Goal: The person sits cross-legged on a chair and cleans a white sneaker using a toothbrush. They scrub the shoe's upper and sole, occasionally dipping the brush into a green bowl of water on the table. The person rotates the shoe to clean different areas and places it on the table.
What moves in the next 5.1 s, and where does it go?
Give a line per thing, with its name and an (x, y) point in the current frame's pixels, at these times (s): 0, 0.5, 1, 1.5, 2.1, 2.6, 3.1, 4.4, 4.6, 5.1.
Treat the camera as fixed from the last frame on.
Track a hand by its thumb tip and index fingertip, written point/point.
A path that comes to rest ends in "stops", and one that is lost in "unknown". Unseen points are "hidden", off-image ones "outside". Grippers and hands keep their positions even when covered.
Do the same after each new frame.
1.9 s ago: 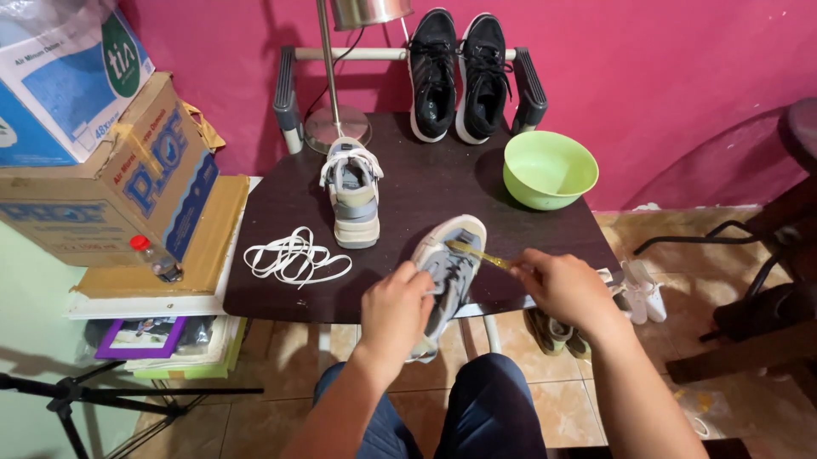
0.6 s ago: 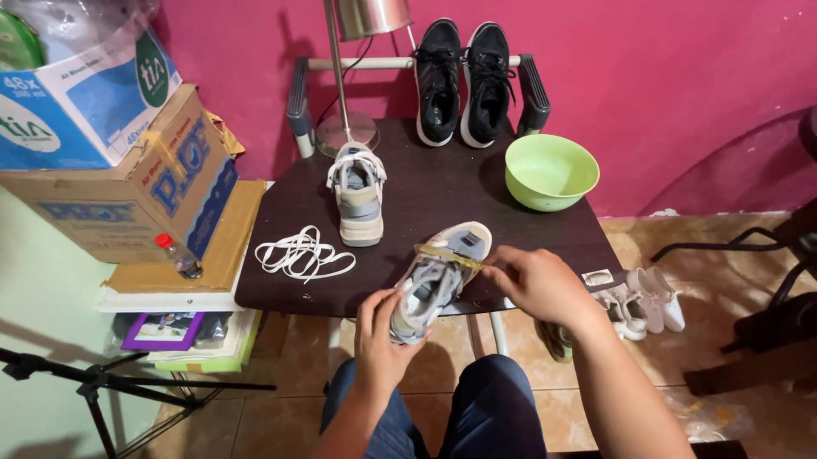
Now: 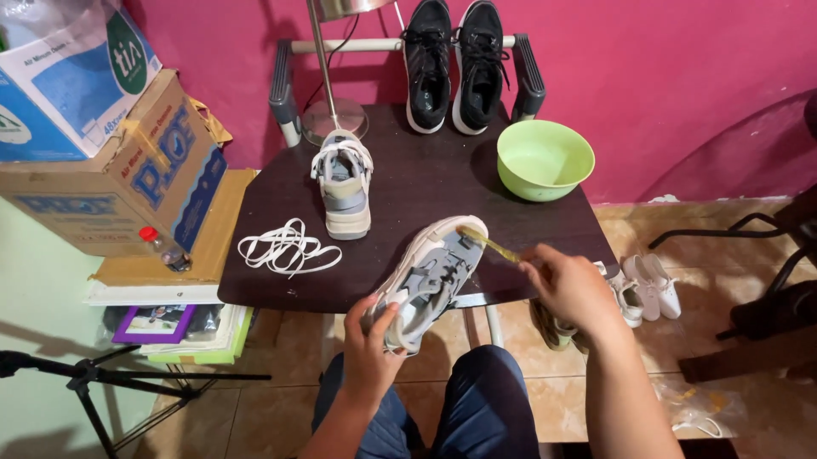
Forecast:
white and grey sneaker without laces: (428, 283) (414, 271) (411, 274) (411, 274) (411, 274) (411, 274) (411, 274) (411, 274) (411, 274) (415, 264)
yellow toothbrush: (500, 251) (491, 264) (479, 292) (433, 377) (432, 385) (411, 400) (398, 400) (410, 390) (419, 394) (441, 377)
left hand: (405, 339)/(394, 309) (409, 315)/(360, 276) (379, 349)/(326, 321) (388, 395)/(375, 378) (414, 410)/(401, 397) (395, 423)/(384, 409) (389, 427)/(378, 416) (342, 373)/(343, 369) (343, 345)/(342, 334) (423, 324)/(397, 279)
right hand: (524, 268)/(529, 268) (511, 284)/(509, 287) (494, 314)/(492, 317) (430, 393)/(443, 406) (437, 406)/(449, 408) (406, 409)/(428, 422) (390, 407)/(404, 424) (403, 414)/(406, 407) (413, 418)/(425, 387) (444, 407)/(441, 405)

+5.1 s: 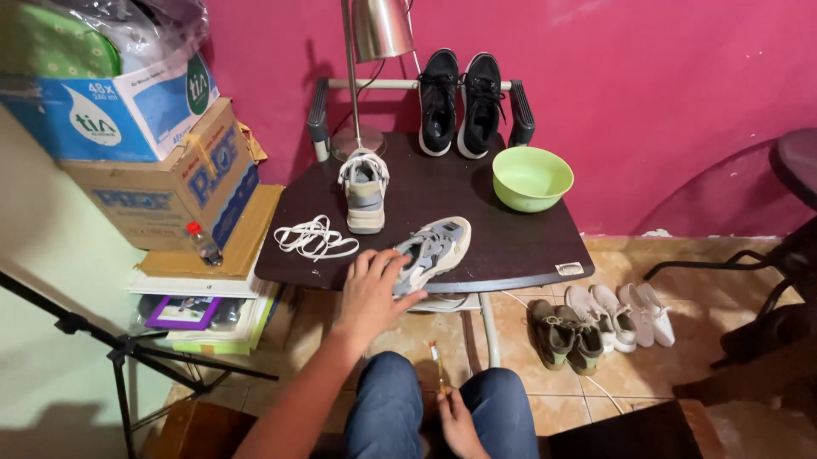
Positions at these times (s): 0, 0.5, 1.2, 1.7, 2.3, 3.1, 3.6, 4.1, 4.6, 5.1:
white and grey sneaker without laces: (421, 259) (419, 261) (426, 262) (428, 242) (405, 249) (416, 270) (416, 260) (416, 259) (418, 260) (425, 271)
yellow toothbrush: (438, 367) (454, 370) (493, 387) (507, 390) (505, 365) (585, 281) (558, 190) (546, 178) (552, 208) (583, 199)
left hand: (425, 293)/(406, 258) (412, 286)/(399, 270) (445, 254)/(413, 261) (420, 239)/(404, 249) (399, 283)/(391, 263) (438, 297)/(413, 292) (439, 309)/(414, 309) (437, 314)/(409, 310) (436, 313)/(414, 310) (424, 315)/(439, 281)
right hand: (440, 393)/(436, 393) (452, 393)/(441, 394) (484, 410)/(468, 404) (499, 422)/(483, 403) (488, 419)/(483, 403) (568, 324)/(566, 305) (562, 199)/(567, 194) (555, 188)/(555, 181) (564, 231)/(560, 215) (594, 234)/(592, 211)

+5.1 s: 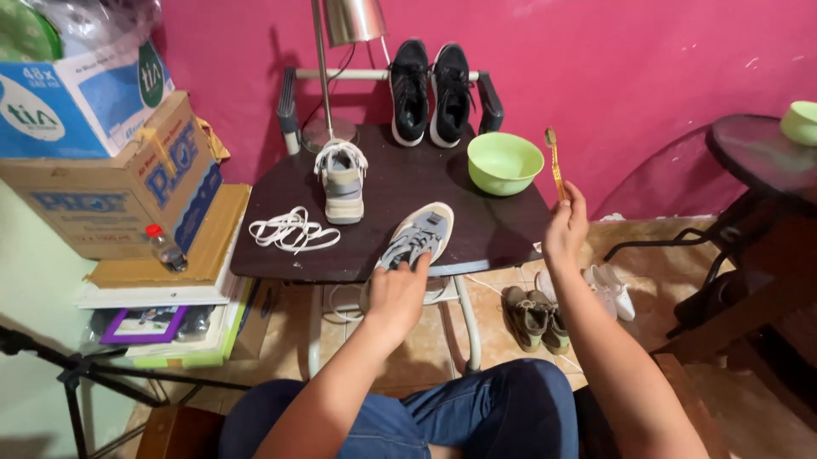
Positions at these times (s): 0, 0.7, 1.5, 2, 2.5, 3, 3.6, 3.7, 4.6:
white and grey sneaker without laces: (408, 252) (396, 268) (396, 269) (395, 267) (394, 268) (395, 268) (391, 259) (390, 259) (389, 253)
yellow toothbrush: (557, 168) (489, 259) (477, 281) (484, 280) (479, 273) (466, 284) (457, 294) (454, 289) (442, 289)
left hand: (415, 290)/(427, 256) (393, 270)/(366, 259) (391, 272)/(364, 262) (390, 271)/(363, 262) (388, 272)/(364, 263) (391, 269)/(365, 262) (389, 254)/(365, 249) (388, 248)/(365, 242) (385, 242)/(360, 230)
right hand: (569, 200)/(565, 179) (505, 295)/(496, 294) (489, 304)/(485, 317) (499, 291)/(498, 300) (505, 284)/(506, 288) (476, 303)/(469, 310) (465, 312)/(459, 318) (461, 311)/(456, 321) (454, 310)/(456, 318)

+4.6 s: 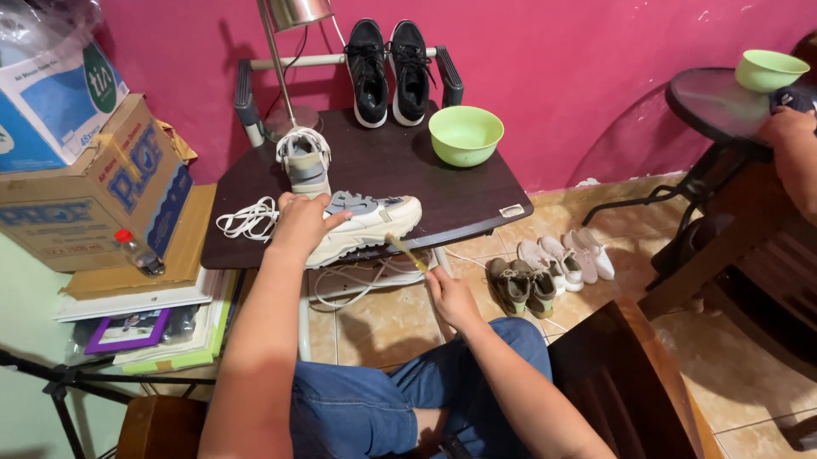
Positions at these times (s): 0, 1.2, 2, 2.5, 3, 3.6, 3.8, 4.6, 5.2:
yellow toothbrush: (412, 258) (407, 246) (424, 226) (426, 249) (404, 260) (405, 261) (397, 254) (419, 250) (407, 254)
left hand: (351, 216)/(327, 208) (343, 204)/(323, 204) (342, 202)/(323, 203) (354, 225)/(332, 221) (364, 231)/(339, 232) (358, 217)/(332, 220) (353, 212)/(332, 212) stops
right hand: (425, 275)/(429, 284) (419, 265)/(421, 275) (433, 247)/(431, 257) (433, 261)/(430, 270) (414, 279)/(415, 288) (412, 273)/(413, 283) (404, 272)/(405, 280) (430, 272)/(428, 279) (420, 272)/(422, 281)

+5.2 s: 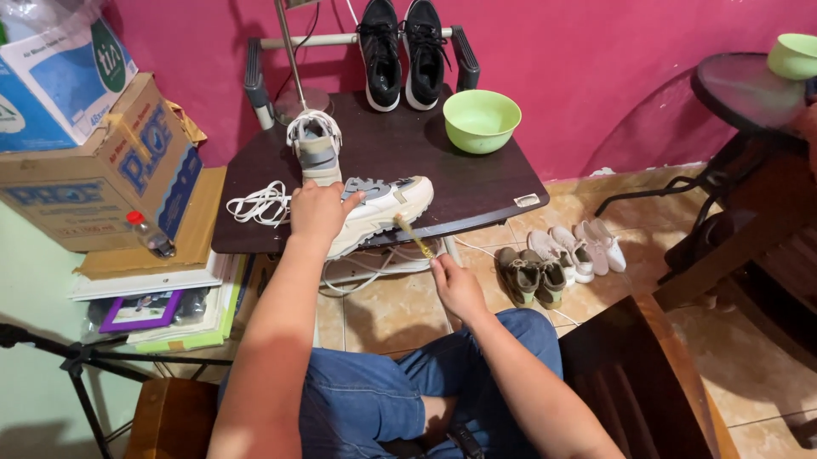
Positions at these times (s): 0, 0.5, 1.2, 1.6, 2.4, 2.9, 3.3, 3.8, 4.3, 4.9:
white and grey sneaker without laces: (369, 212) (369, 212) (370, 212) (369, 214) (377, 228) (381, 227) (382, 227) (378, 227) stops
yellow toothbrush: (419, 242) (403, 245) (445, 223) (429, 233) (402, 246) (407, 239) (392, 244) (391, 241) (391, 251) (423, 245)
left hand: (362, 195)/(340, 197) (364, 196)/(341, 198) (363, 195)/(341, 196) (364, 196)/(341, 198) (368, 216)/(356, 216) (375, 232)/(356, 223) (380, 244)/(358, 226) (378, 249)/(356, 229) (376, 249)/(357, 226) (365, 241)/(317, 209)
right hand: (433, 261)/(434, 271) (415, 266)/(414, 274) (453, 244)/(450, 258) (434, 255)/(432, 265) (408, 265)/(401, 277) (412, 259)/(404, 278) (401, 265)/(396, 280) (399, 260)/(395, 275) (400, 271)/(396, 282) (425, 268)/(420, 285)

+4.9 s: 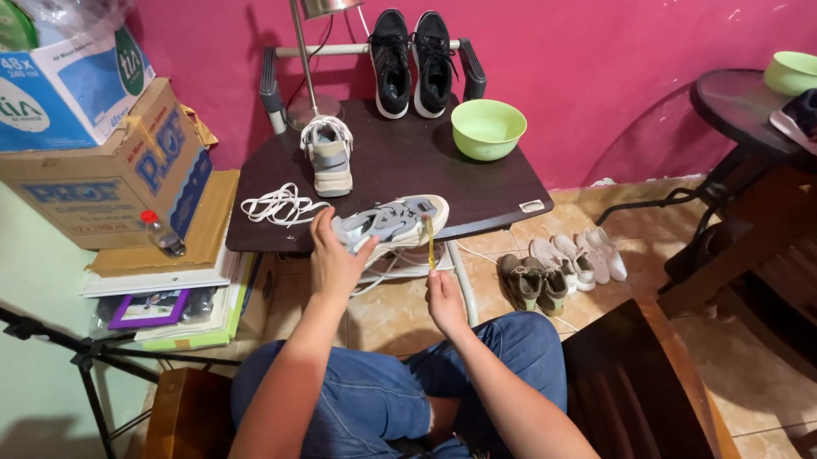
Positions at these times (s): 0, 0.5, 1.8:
white and grey sneaker without laces: (387, 229) (383, 217) (370, 197)
yellow toothbrush: (430, 247) (422, 248) (397, 209)
left hand: (376, 241)/(331, 209) (365, 208)/(332, 202) (343, 228)/(307, 208)
right hand: (432, 269)/(427, 286) (426, 262)/(422, 275) (406, 232)/(413, 250)

